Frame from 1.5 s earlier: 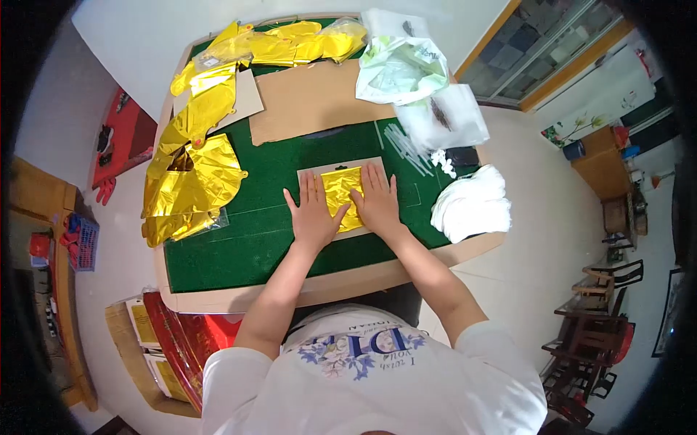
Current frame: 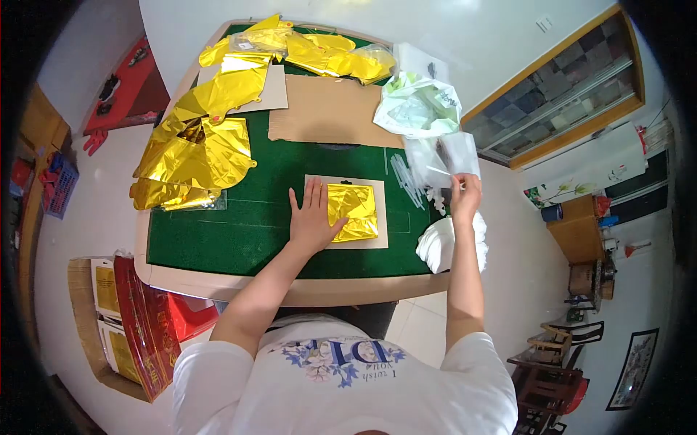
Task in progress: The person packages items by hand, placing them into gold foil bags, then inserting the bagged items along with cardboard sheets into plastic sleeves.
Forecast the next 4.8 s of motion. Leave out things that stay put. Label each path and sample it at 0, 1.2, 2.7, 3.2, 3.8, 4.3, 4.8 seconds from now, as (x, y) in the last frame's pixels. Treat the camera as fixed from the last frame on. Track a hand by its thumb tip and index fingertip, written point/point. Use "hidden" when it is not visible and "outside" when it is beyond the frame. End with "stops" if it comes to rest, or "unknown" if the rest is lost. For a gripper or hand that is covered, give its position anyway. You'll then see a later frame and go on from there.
folded gold foil packet: (352, 211) (352, 211) (353, 211) (352, 205) (346, 210) (342, 218) (338, 222)
small cardboard backing sheet: (346, 212) (346, 212) (349, 212) (349, 206) (344, 211) (339, 218) (336, 222)
clear plastic sleeve: (428, 161) (309, 134) (312, 134) (312, 134) (330, 152) stops
right hand: (451, 178)/(454, 179) (363, 157)/(368, 148) (372, 195)/(372, 191) (375, 193)/(377, 190) (368, 195)/(371, 193) (377, 205)/(385, 196) (374, 206)/(378, 201)

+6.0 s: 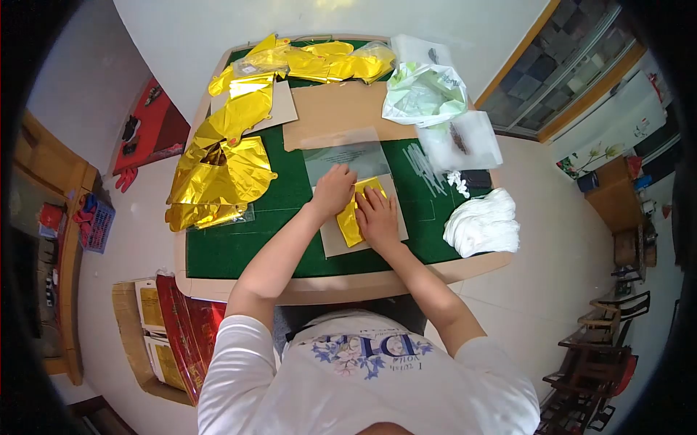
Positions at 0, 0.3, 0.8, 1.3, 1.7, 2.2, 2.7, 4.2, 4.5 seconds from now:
folded gold foil packet: (363, 211) (358, 212) (361, 208) (362, 206) (355, 218) (358, 233) (360, 249) (361, 236) (361, 229)
small cardboard backing sheet: (362, 215) (360, 215) (360, 215) (360, 214) (352, 227) (353, 238) (354, 238) (354, 240) (356, 233)
clear plastic sleeve: (345, 158) (345, 159) (344, 159) (346, 159) (350, 166) (349, 176) (350, 200) (351, 224) (353, 219)
left hand: (351, 186)/(350, 182) (324, 197)/(325, 187) (324, 196)/(323, 193) (312, 178)/(305, 168) (304, 183)/(300, 177) (312, 204)/(311, 207) (315, 230)/(313, 232) (313, 256)/(311, 244) (323, 264)/(322, 238)
right hand: (356, 213)/(357, 195) (345, 238)/(340, 214) (343, 224)/(344, 201) (393, 171)/(394, 172) (391, 191)/(390, 192) (393, 203)/(391, 204) (395, 226)/(394, 227) (391, 246)/(397, 228) (396, 244)/(395, 238)

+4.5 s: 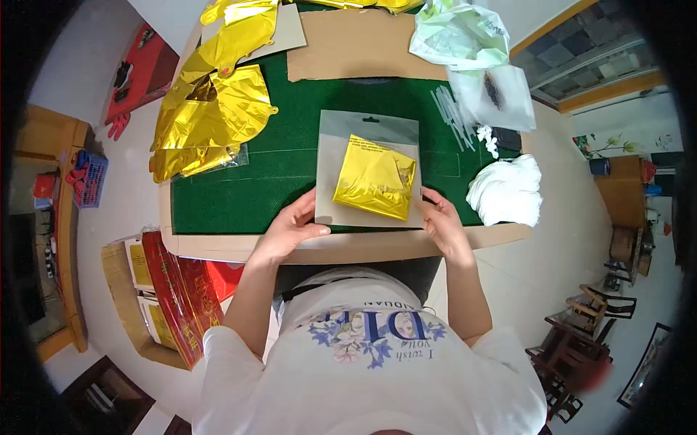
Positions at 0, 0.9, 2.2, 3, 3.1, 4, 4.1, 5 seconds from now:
folded gold foil packet: (375, 178) (366, 170) (357, 133) (346, 133) (348, 134) (336, 137) (337, 138) (342, 132)
small cardboard backing sheet: (369, 182) (362, 181) (359, 146) (343, 142) (346, 144) (335, 146) (336, 147) (340, 144)
clear plastic sleeve: (369, 167) (361, 168) (356, 137) (343, 133) (344, 135) (333, 139) (334, 140) (338, 137)
left hand: (329, 222)/(330, 189) (324, 193)/(323, 185) (343, 167)/(350, 160) (352, 166)/(362, 162) (357, 168)/(367, 169) (360, 178)/(366, 175) (362, 179)/(369, 178) (370, 152)/(365, 143)
right hand: (416, 202)/(415, 194) (402, 227)/(411, 189) (356, 184)/(355, 165) (380, 187)/(378, 180) (385, 186)/(385, 180) (392, 170)/(386, 170) (387, 172)/(385, 175) (390, 167)/(387, 173)

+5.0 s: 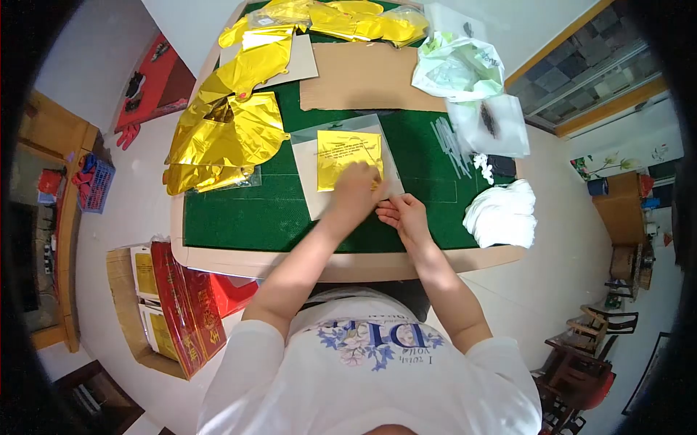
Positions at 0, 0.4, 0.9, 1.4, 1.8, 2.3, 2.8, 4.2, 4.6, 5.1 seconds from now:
folded gold foil packet: (348, 160) (348, 169) (360, 177) (363, 179) (370, 187) (369, 188) (364, 190) (387, 165) (387, 165) (378, 158)
small cardboard backing sheet: (346, 171) (346, 177) (357, 185) (358, 186) (364, 188) (362, 189) (364, 191) (386, 166) (386, 166) (376, 157)
clear plastic sleeve: (345, 164) (344, 171) (355, 178) (357, 180) (361, 184) (360, 185) (362, 187) (386, 165) (386, 165) (377, 162)
left hand: (374, 179)/(370, 170) (329, 133)/(326, 129) (335, 146)/(329, 143) (337, 143)/(337, 140) (344, 138)/(342, 137) (353, 140)/(351, 137) (408, 227)/(415, 209) (389, 238)/(394, 217) (382, 233)/(383, 209) (382, 232)/(383, 210)
right hand: (392, 193)/(390, 199) (393, 193)/(390, 198) (405, 209)/(413, 201) (402, 201)/(399, 193) (416, 202)/(413, 198) (416, 183)/(410, 176) (421, 194)/(422, 196) (415, 210)/(423, 212) (388, 200)/(394, 197) (386, 188)/(387, 184)

